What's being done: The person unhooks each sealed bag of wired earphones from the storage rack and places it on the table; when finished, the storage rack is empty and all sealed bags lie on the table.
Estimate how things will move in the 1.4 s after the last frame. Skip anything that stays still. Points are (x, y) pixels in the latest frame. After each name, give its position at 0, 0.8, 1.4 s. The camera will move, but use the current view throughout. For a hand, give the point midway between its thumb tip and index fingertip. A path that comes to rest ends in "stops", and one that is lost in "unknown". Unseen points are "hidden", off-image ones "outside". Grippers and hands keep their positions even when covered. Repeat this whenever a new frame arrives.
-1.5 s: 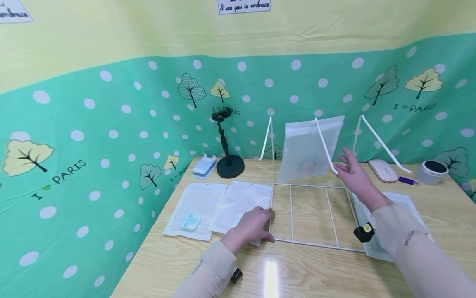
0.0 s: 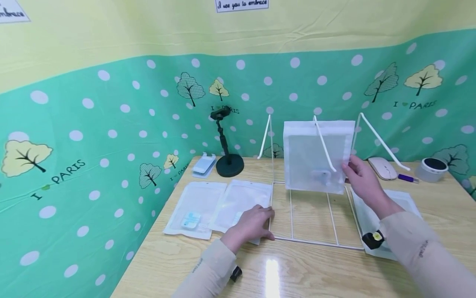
translucent white sealed bag of earphones: (317, 156) (321, 174) (328, 189)
right hand: (342, 158) (348, 175) (359, 188)

